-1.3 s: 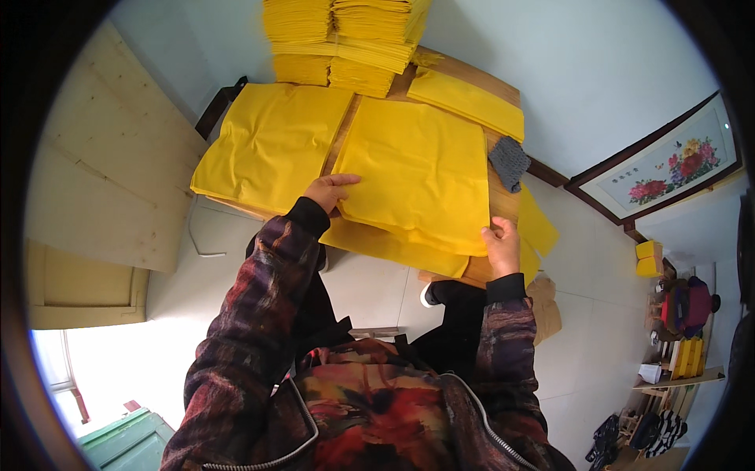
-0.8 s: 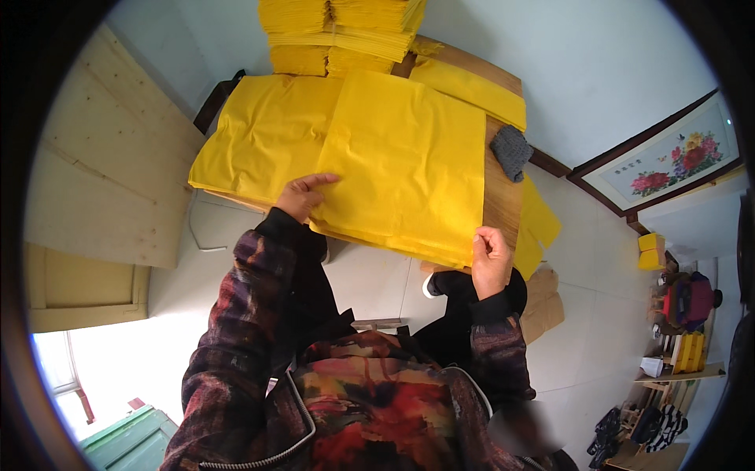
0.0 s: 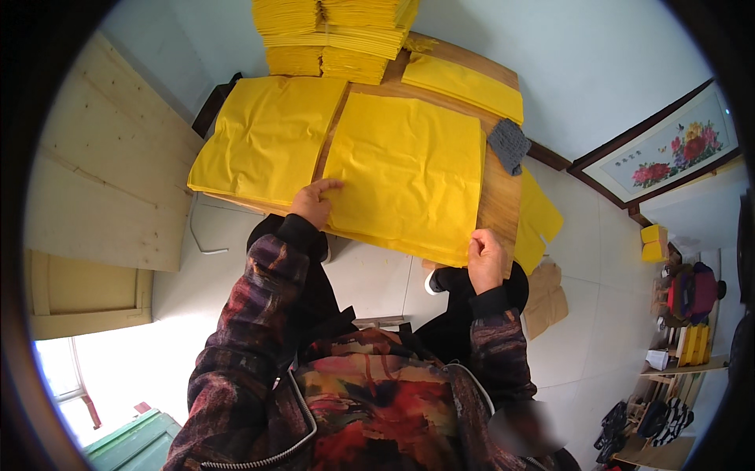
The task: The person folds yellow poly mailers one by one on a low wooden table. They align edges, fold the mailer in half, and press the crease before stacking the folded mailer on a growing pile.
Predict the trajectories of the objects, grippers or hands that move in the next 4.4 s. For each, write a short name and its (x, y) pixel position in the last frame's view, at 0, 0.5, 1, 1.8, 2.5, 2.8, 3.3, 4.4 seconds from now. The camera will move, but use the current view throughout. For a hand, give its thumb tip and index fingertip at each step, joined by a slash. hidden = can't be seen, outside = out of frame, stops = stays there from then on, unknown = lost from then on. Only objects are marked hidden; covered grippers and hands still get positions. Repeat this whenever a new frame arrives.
left hand: (324, 203)/(340, 186) (366, 242)/(371, 210) (370, 248)/(372, 212) (369, 245)/(368, 210) (362, 251)/(358, 208) (362, 247)/(374, 216) (377, 231)/(386, 217) (403, 253)/(403, 228)
right hand: (473, 240)/(474, 236) (460, 256)/(463, 230) (456, 251)/(457, 235) (454, 256)/(454, 250) (417, 260)/(413, 237) (419, 252)/(415, 239) (428, 242)/(426, 241) (417, 234)/(423, 229)

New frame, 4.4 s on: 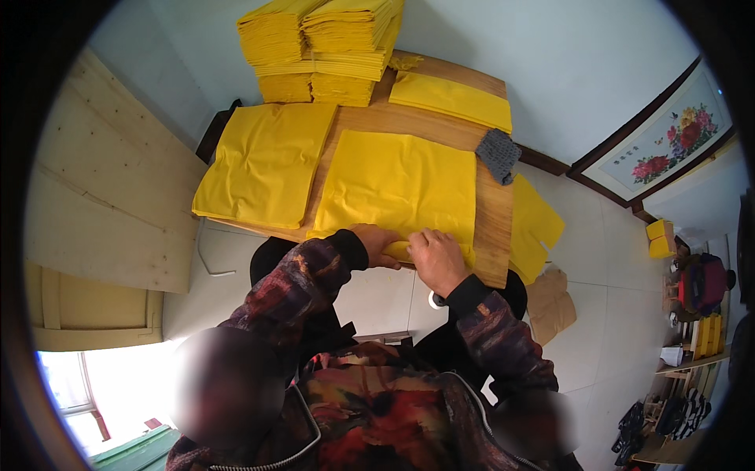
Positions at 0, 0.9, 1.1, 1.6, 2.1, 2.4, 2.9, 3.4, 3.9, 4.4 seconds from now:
yellow mailer sheets: (400, 195) (402, 196) (405, 197) (401, 203) (397, 209) (393, 214) (395, 208) (396, 214) (391, 234) (384, 240)
left hand: (398, 269)/(398, 245) (401, 265)/(397, 249) (394, 264)/(399, 244) (382, 263)/(385, 246) (379, 267)/(382, 247) (382, 267)/(388, 245) (357, 237)/(367, 228) (368, 245)/(373, 228) (372, 244)/(377, 226) (369, 248)/(380, 224)
right hand: (410, 250)/(416, 244) (405, 263)/(415, 245) (403, 267)/(412, 248) (404, 263)/(410, 242) (411, 263)/(414, 245) (410, 265)/(414, 244) (424, 255)/(429, 237) (411, 255)/(412, 241) (412, 265)/(415, 244) (408, 272)/(405, 245)

